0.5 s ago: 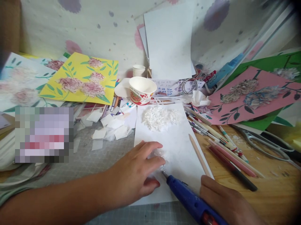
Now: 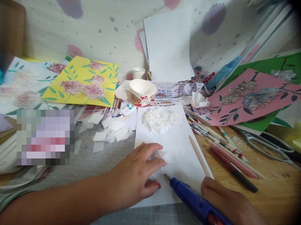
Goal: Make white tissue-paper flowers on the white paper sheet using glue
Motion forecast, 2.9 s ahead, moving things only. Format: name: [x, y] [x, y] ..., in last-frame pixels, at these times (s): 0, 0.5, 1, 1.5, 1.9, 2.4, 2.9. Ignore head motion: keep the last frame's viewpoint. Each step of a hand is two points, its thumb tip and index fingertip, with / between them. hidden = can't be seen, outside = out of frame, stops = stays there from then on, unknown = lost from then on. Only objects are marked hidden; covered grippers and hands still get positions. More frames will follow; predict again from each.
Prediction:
blue hot glue gun: [202, 209] [206, 206] [212, 202] [206, 206] [197, 208] [198, 210] [209, 206]
right hand: [201, 207]/[201, 213] [206, 206]/[204, 211] [206, 205]/[204, 208] [203, 202]/[206, 209] [198, 208]/[196, 210] [199, 208]/[199, 212] [208, 204]/[202, 207]

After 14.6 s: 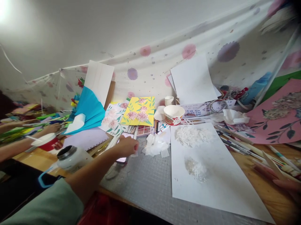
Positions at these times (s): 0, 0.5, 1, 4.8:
small white tissue square: hidden [144, 146] [208, 197] hidden
left hand: [133, 152]/[135, 151] [143, 149]/[143, 146] [208, 204]/[203, 189] [187, 161]/[186, 167]

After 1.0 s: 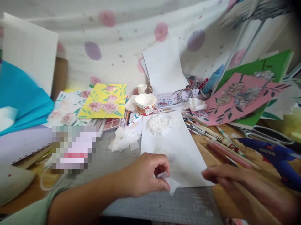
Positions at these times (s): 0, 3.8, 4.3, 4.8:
left hand: [170, 191]/[166, 178] [154, 153]/[152, 158] [161, 167]/[157, 172] [158, 161]/[162, 162]

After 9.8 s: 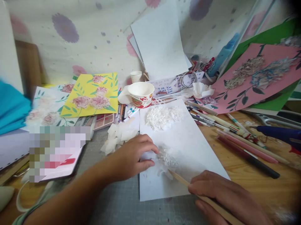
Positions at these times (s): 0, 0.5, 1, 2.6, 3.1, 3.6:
pointed wooden stick: hidden hidden [211, 198] hidden hidden [189, 183]
small white tissue square: [149, 156] [159, 168] [170, 169] hidden hidden hidden
small white tissue square: hidden hidden hidden hidden [110, 146] [149, 156]
left hand: [152, 162]/[159, 156] [156, 159]/[156, 163] [162, 159]/[165, 163] [127, 139]/[130, 140] [106, 149]/[111, 151] [144, 148]/[143, 151]

